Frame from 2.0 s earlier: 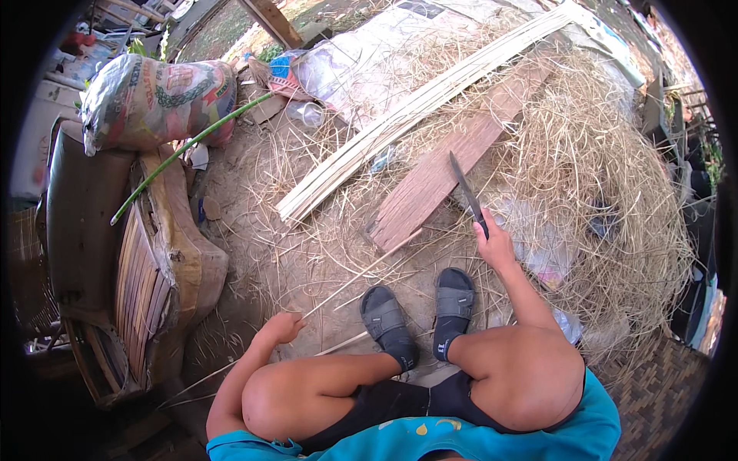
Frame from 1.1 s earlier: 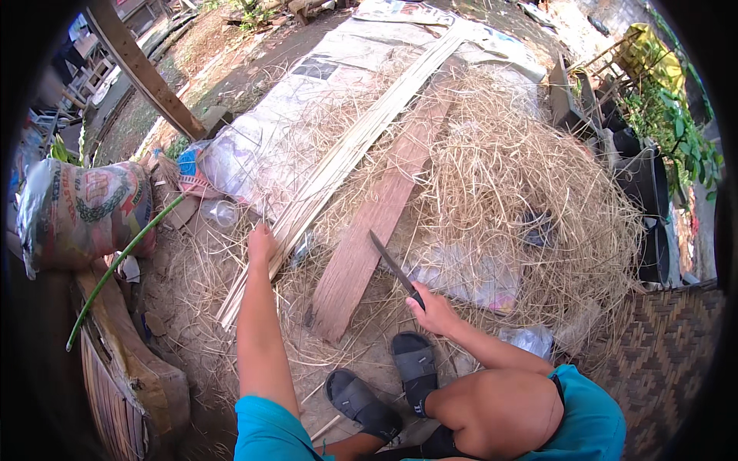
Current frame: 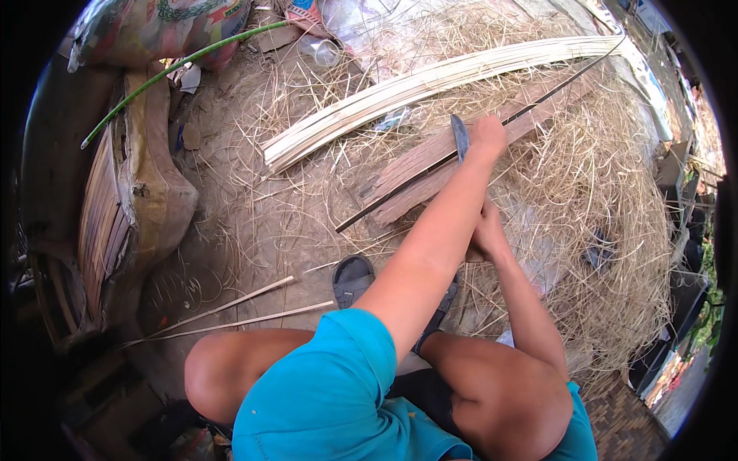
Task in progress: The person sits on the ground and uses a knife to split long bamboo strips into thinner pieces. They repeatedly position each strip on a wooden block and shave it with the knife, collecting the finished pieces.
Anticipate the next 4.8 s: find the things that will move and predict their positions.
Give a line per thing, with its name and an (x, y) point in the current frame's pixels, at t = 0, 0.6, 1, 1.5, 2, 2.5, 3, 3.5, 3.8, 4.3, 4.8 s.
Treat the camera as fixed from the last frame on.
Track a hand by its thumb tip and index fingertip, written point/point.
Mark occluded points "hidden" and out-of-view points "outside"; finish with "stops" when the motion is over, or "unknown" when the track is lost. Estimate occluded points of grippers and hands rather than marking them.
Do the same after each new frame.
long knife with black handle: (464, 156) (360, 263) (356, 253) (360, 248) (444, 154) (394, 215) (469, 186) (540, 156) (445, 176) (529, 150) (440, 179)
long bamboo strip with one dark side: (496, 126) (481, 134) (472, 132) (476, 126) (474, 134) (469, 136) (467, 151) (408, 190) (398, 190) (409, 189) (414, 184)
left hand: (496, 128)/(496, 129) (502, 125)/(493, 125) (495, 117)/(489, 125) (491, 120)/(486, 126) (502, 129)/(486, 134) (499, 129)/(485, 132) (352, 178)/(335, 177) (335, 234)/(336, 245) (323, 245)/(321, 249) (338, 238)/(332, 244) (341, 228)/(336, 242)
right hand: (453, 213)/(454, 202) (402, 292)/(400, 277) (401, 293)/(395, 261) (400, 274)/(395, 269) (441, 211)/(436, 211) (400, 287)/(394, 263) (477, 230)/(491, 202) (537, 183)/(543, 180) (457, 214)/(464, 198) (519, 177)/(527, 171) (452, 213)/(461, 199)

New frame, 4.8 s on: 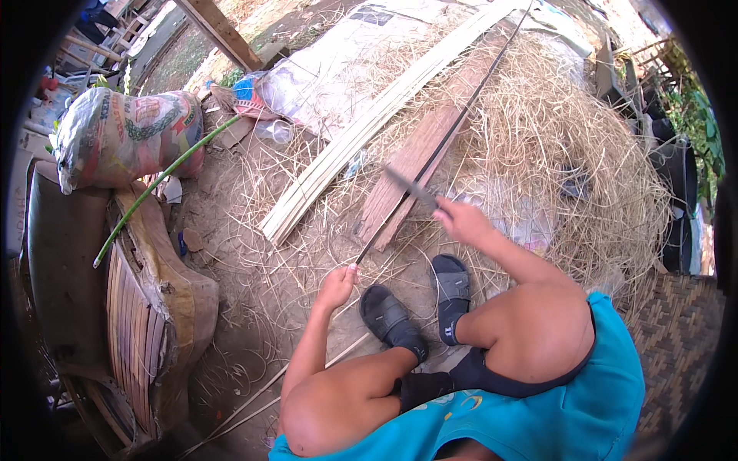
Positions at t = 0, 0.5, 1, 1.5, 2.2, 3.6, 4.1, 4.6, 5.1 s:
long knife with black handle: (416, 191) (430, 163) (379, 262) (396, 231) (423, 185) (393, 229) (378, 261) (423, 185) (470, 145)
long bamboo strip with one dark side: (398, 205) (385, 227) (370, 248) (367, 241) (372, 234) (368, 248) (366, 246) (365, 249) (356, 255)
left hand: (354, 265)/(355, 280) (333, 294)/(331, 307) (337, 302)/(328, 309) (314, 323)/(313, 334) (321, 303)/(320, 314) (353, 278)/(344, 284) (337, 286)/(335, 297) (336, 286)/(337, 303) (325, 293)/(323, 305)
right hand: (438, 214)/(440, 200) (454, 182)/(456, 168) (413, 279)/(408, 258) (424, 252)/(421, 233) (449, 205)/(446, 190) (421, 252)/(418, 233) (420, 249)/(415, 231) (445, 216)/(444, 199) (483, 168)/(484, 164)

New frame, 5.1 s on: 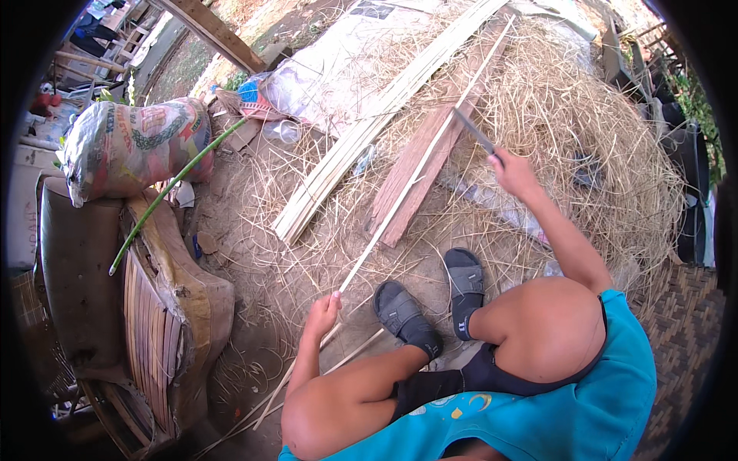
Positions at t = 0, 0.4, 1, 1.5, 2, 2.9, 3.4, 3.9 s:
long knife with black handle: (479, 136) (493, 124) (513, 114) (495, 121) (439, 163) (461, 141) (444, 173) (437, 175)
long bamboo strip with one dark side: (367, 251) (364, 259) (352, 270) (358, 265) (358, 268) (352, 272) (358, 270) (350, 272)
left hand: (338, 290)/(335, 302) (339, 298)/(334, 307) (306, 330)/(305, 344) (352, 278)/(344, 287) (338, 296)/(337, 312) (349, 274)/(350, 290) (370, 263)/(363, 271) (362, 258)/(360, 270)
right hand: (492, 158)/(494, 155) (501, 143)/(506, 140) (514, 135)/(519, 136) (506, 141)/(510, 139) (458, 185)/(460, 168) (477, 165)/(479, 161) (466, 194)/(467, 181) (460, 199)/(460, 183)

